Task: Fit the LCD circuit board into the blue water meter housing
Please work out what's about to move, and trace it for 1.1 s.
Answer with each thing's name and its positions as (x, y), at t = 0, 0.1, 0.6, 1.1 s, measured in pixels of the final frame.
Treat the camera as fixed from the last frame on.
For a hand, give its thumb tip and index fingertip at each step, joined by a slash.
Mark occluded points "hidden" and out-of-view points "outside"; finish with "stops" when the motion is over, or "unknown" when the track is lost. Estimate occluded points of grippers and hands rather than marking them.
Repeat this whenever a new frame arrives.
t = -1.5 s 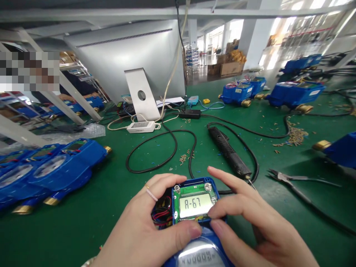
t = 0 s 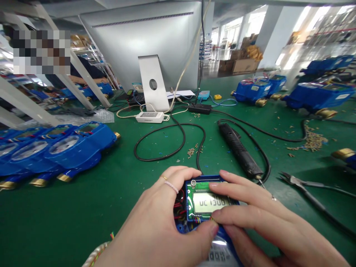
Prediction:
blue water meter housing: (210, 230) (210, 232) (213, 242) (213, 243)
left hand: (204, 214)/(204, 177) (204, 214)/(204, 177) (213, 221)/(205, 177) (191, 203)/(201, 173)
right hand: (235, 221)/(216, 218) (235, 224)/(216, 222) (232, 206)/(222, 173) (233, 207)/(222, 172)

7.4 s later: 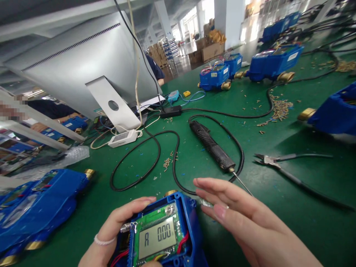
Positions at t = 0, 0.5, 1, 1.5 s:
blue water meter housing: hidden hidden (158, 264) outside

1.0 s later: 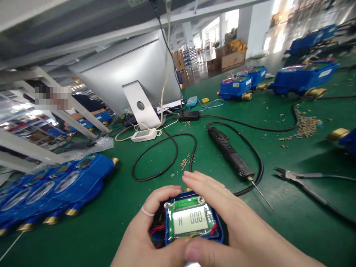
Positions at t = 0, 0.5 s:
right hand: (188, 244)/(186, 179) (195, 226)/(184, 189)

